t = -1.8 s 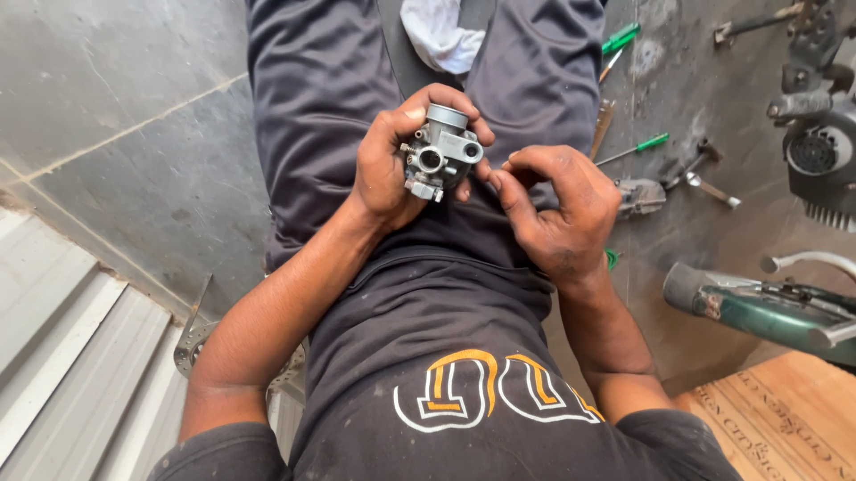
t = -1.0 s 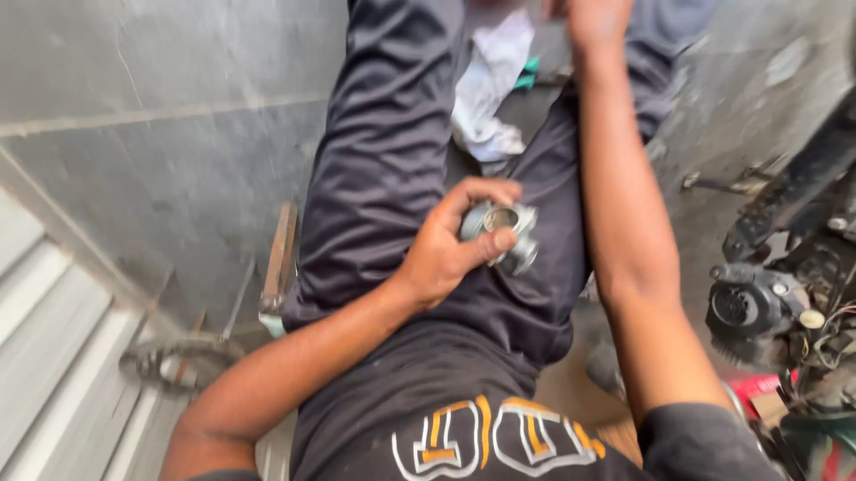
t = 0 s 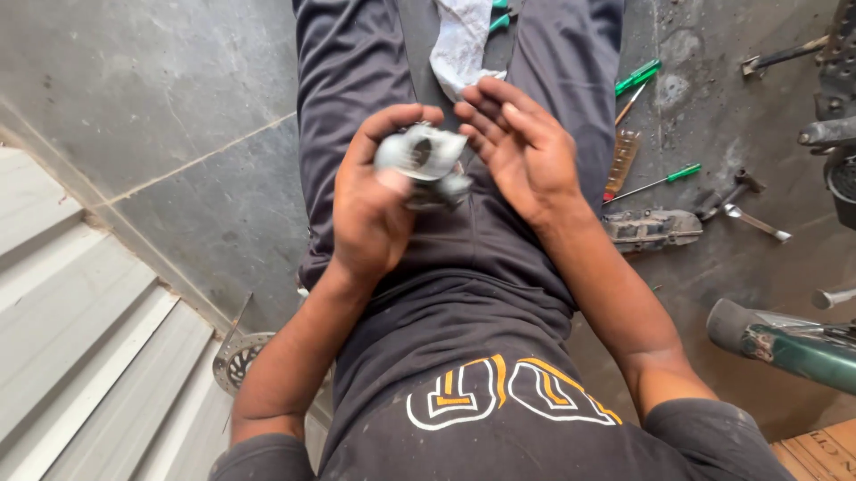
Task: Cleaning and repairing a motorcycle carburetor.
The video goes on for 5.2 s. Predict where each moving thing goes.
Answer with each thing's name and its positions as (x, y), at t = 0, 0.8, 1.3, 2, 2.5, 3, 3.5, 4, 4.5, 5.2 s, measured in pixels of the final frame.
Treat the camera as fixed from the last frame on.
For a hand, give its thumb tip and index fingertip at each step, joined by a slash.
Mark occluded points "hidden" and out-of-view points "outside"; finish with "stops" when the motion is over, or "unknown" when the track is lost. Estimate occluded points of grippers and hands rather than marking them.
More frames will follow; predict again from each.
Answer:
grey metal carburetor: (425, 166) (455, 207) (457, 200) (458, 202) (455, 203) (456, 205) (458, 209) (455, 209) (448, 218) (455, 263)
thin brass needle pin: hidden hidden (561, 196) (551, 205) (543, 212) (543, 218) (545, 230) (536, 236) (542, 228) (516, 249)
left hand: (414, 179)/(414, 109) (433, 153)/(480, 170) (435, 144)/(480, 163) (437, 147)/(482, 167) (436, 147)/(481, 167) (439, 150)/(482, 169) (438, 152)/(481, 172) (436, 154)/(479, 174) (437, 161)/(476, 183) (432, 251)/(483, 238)
right hand: (512, 104)/(485, 84) (538, 234)/(542, 213) (592, 201)/(548, 172) (548, 246)/(555, 165) (548, 228)/(578, 152) (554, 224)/(587, 168) (558, 230)/(575, 207) (548, 242)/(553, 222) (553, 249)/(545, 221) (531, 247)/(543, 230)

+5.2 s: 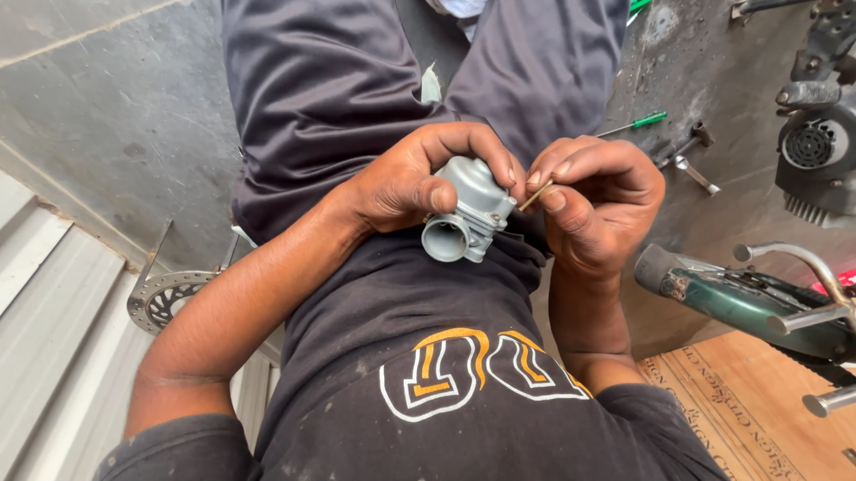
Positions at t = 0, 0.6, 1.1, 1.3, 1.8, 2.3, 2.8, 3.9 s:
grey metal carburetor: (467, 210) (437, 193) (403, 185) (405, 180) (440, 175) (451, 124) (469, 122) (475, 117)
thin brass needle pin: (536, 195) (523, 199) (505, 205) (502, 205) (497, 199) (502, 167) (512, 135) (513, 114)
left hand: (444, 194)/(498, 181) (439, 121)/(480, 174) (414, 118)/(448, 171) (418, 102)/(453, 155) (423, 102)/(471, 140) (382, 65)/(475, 101) (406, 68)/(489, 101) (415, 62)/(493, 94)
right hand: (556, 193)/(569, 172) (538, 197)/(553, 183) (520, 200)/(536, 186) (517, 200)/(532, 184) (509, 197)/(524, 184) (496, 173)/(519, 187) (501, 140)/(522, 157) (505, 122)/(521, 123)

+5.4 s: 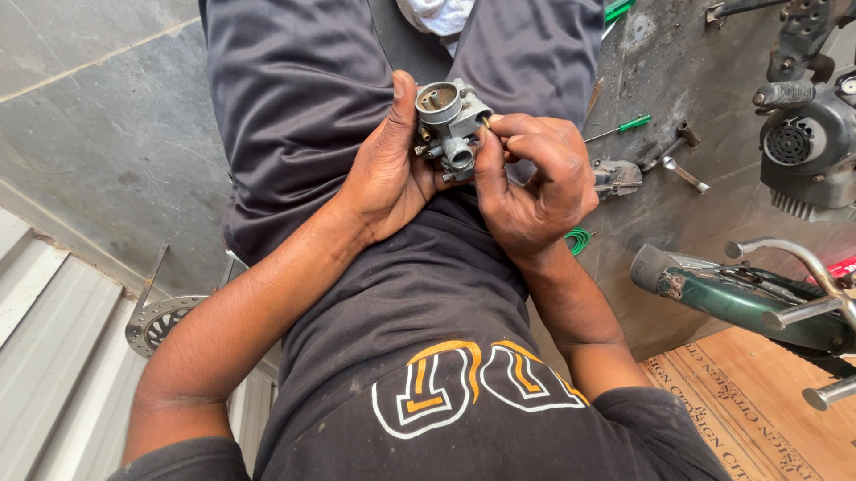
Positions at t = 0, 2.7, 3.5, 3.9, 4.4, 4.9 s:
grey metal carburetor: (451, 127) outside outside outside outside (415, 8)
small brass fitting: hidden hidden (656, 102) (670, 98) (674, 82) hidden
left hand: (393, 79)/(466, 106) outside outside outside outside outside

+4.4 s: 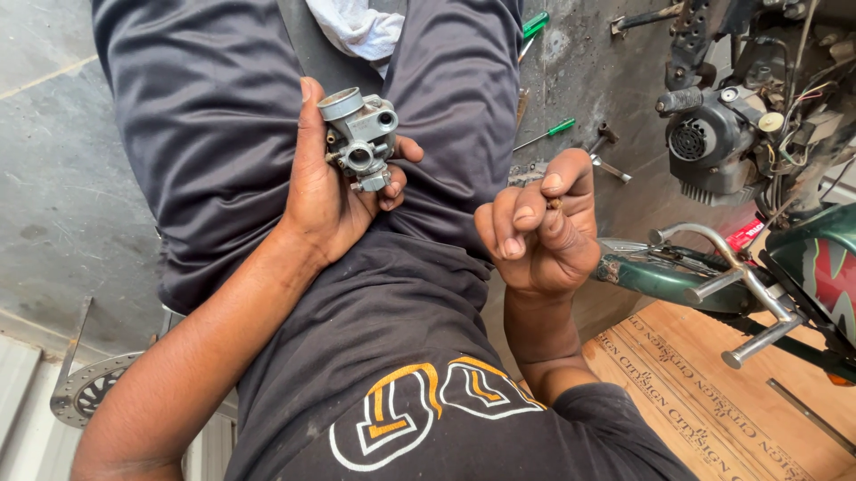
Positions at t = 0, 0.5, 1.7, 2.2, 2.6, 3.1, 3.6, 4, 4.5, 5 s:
grey metal carburetor: (358, 136) (339, 142) (310, 109) (304, 115) (282, 89) (312, 92) (325, 92) (336, 89) (332, 81) (306, 74)
metal coil spring: hidden hidden hidden hidden hidden (410, 81) (362, 118) (351, 107) hidden hidden
left hand: (295, 87)/(387, 127) (272, 96)/(358, 122) (244, 65)/(328, 86) (242, 73)/(318, 94) (215, 58)/(308, 73) (236, 47)/(328, 71) (257, 45)/(335, 75) (269, 41)/(344, 70) (269, 35)/(345, 69) (245, 28)/(309, 44)
right hand: (562, 220)/(558, 189) outside unknown

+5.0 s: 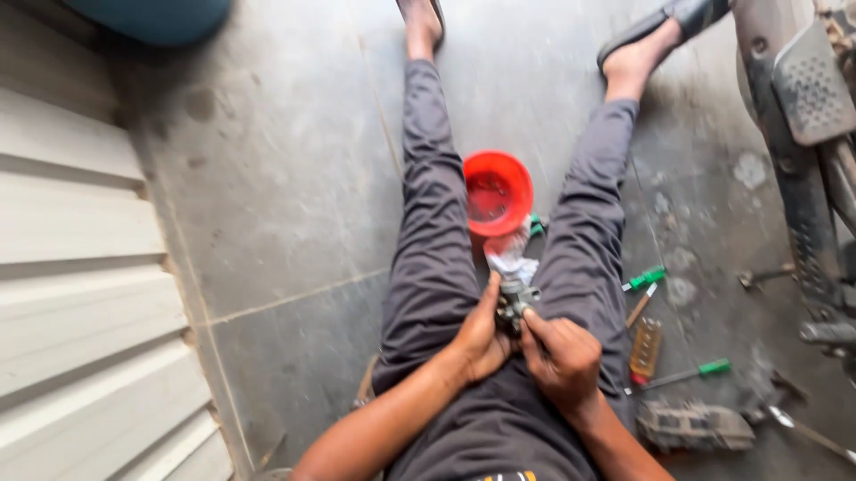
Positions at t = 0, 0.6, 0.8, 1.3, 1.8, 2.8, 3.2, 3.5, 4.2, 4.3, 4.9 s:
grey metal carburetor: (514, 303) (512, 296) (507, 297) (505, 303) (503, 298) (507, 293) (505, 297) (504, 287) (546, 181) (549, 174) (543, 199)
left hand: (490, 273)/(521, 288) (484, 273)/(519, 288) (479, 274)/(516, 292) (479, 273)/(515, 293) (480, 271)/(511, 288) (485, 265)/(508, 275) (488, 266)/(507, 274) (491, 260)/(501, 272) (524, 175)/(536, 141) (524, 156)/(540, 127) (547, 196)/(532, 173)
right hand: (521, 321)/(526, 307) (523, 322)/(530, 306) (524, 319)/(532, 306) (503, 356)/(511, 349) (477, 380)/(494, 365) (481, 398)/(500, 382) (467, 386)/(495, 373) (465, 378)/(490, 365) (519, 314)/(545, 316) (525, 295)/(551, 301) (499, 348)/(526, 332)

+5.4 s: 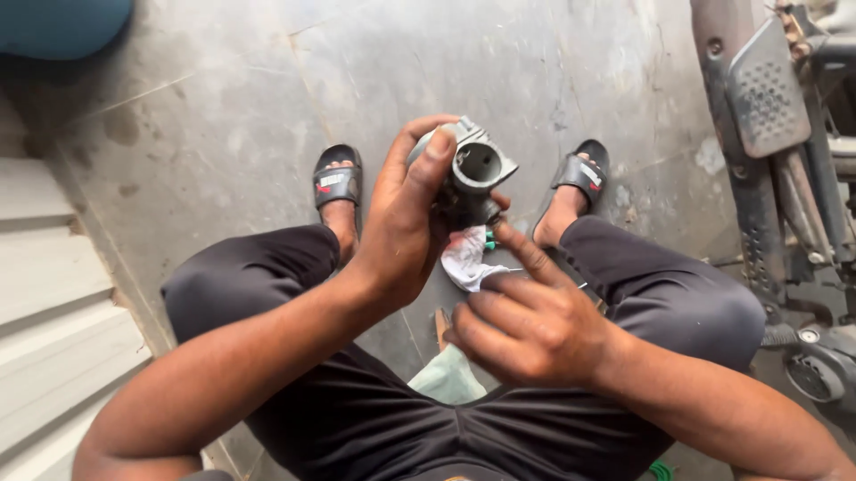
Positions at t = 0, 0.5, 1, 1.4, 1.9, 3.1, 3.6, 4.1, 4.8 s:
grey metal carburetor: (468, 171) (497, 212) (512, 234) (456, 184) (487, 204) (483, 218) (479, 220) (533, 331) outside
left hand: (440, 137)/(468, 126) (516, 249)/(481, 150) (543, 307)/(474, 198) (490, 201)/(458, 160) (510, 235)/(509, 200) (523, 247)/(521, 228) (519, 249)/(518, 227) (541, 380)/(534, 291) (472, 467)/(497, 427)
right hand: (451, 325)/(474, 314) (586, 175)/(516, 167) (548, 199)/(507, 187) (531, 217)/(514, 211) (549, 202)/(541, 192) (546, 223)/(532, 223) (567, 218)/(566, 236) (567, 270)/(504, 288) outside/(490, 447)

